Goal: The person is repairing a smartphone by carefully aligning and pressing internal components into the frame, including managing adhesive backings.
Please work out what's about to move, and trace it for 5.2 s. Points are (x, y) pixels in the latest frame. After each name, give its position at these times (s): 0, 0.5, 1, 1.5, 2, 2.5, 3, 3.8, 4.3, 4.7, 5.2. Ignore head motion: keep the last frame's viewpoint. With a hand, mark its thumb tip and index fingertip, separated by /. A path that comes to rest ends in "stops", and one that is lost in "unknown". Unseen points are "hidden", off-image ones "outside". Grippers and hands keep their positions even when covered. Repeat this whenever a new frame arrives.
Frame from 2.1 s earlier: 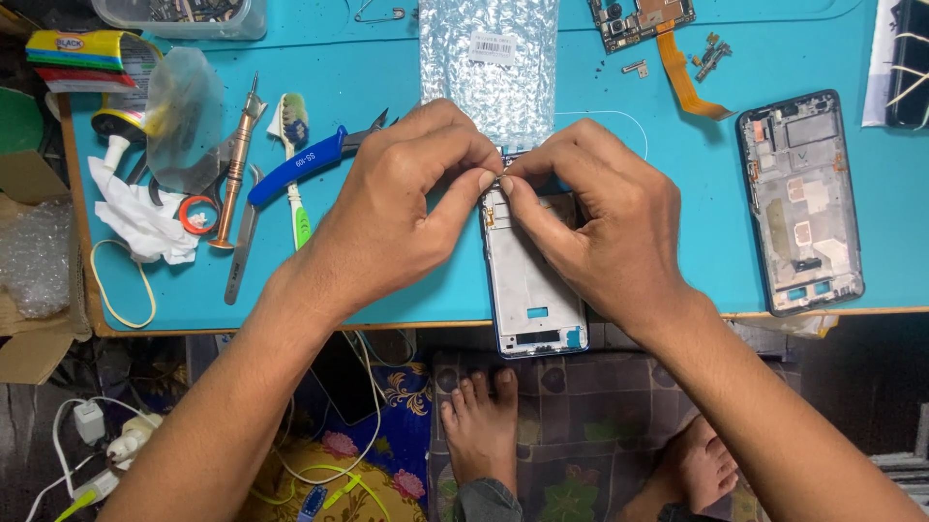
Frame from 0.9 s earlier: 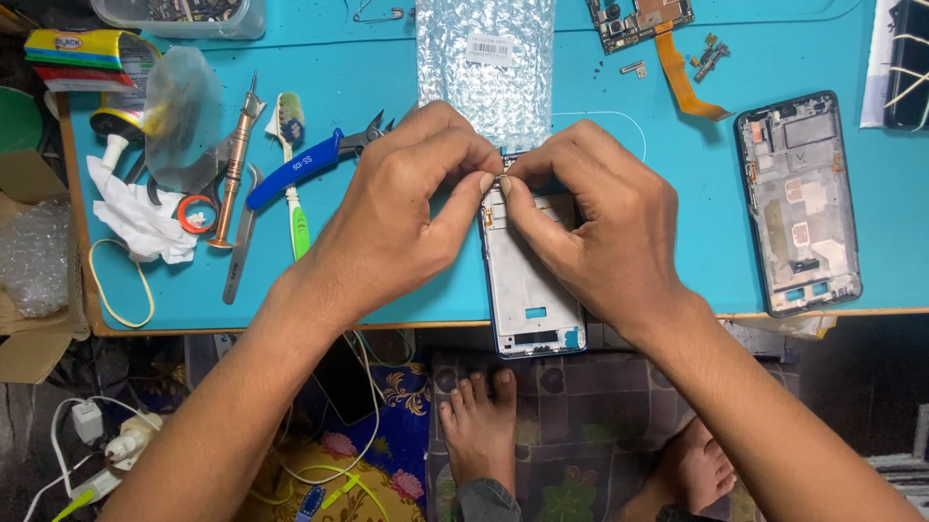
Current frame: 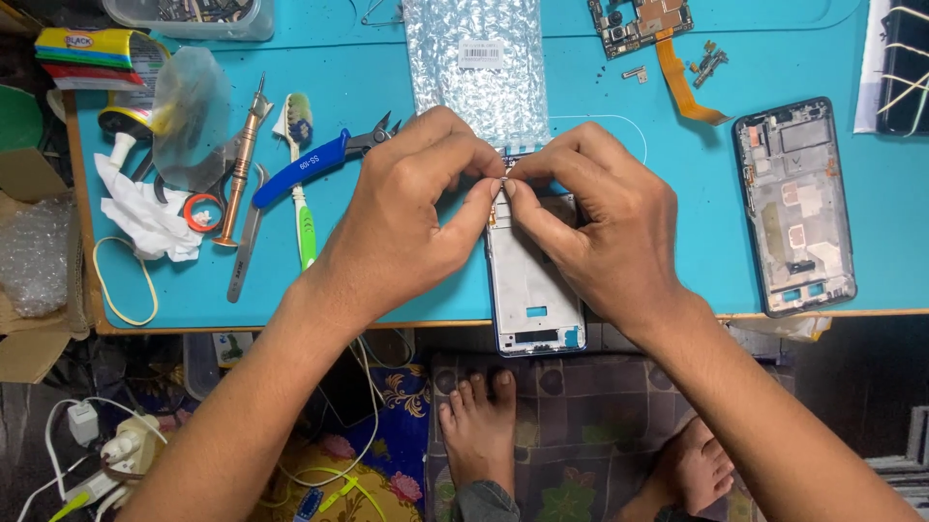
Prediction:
bubble wrap pouch with barcode label: (476, 73) (476, 73) (476, 73) outside outside (468, 1) stops
left hand: (485, 187)/(492, 185) (482, 181)/(495, 183) (454, 81)/(389, 94) outside (439, 36)/outside (481, 174)/(495, 156) (484, 175)/(491, 170) (485, 173)/(491, 176) (485, 177)/(491, 180) (486, 178)/(489, 183) (483, 175)/(487, 187)

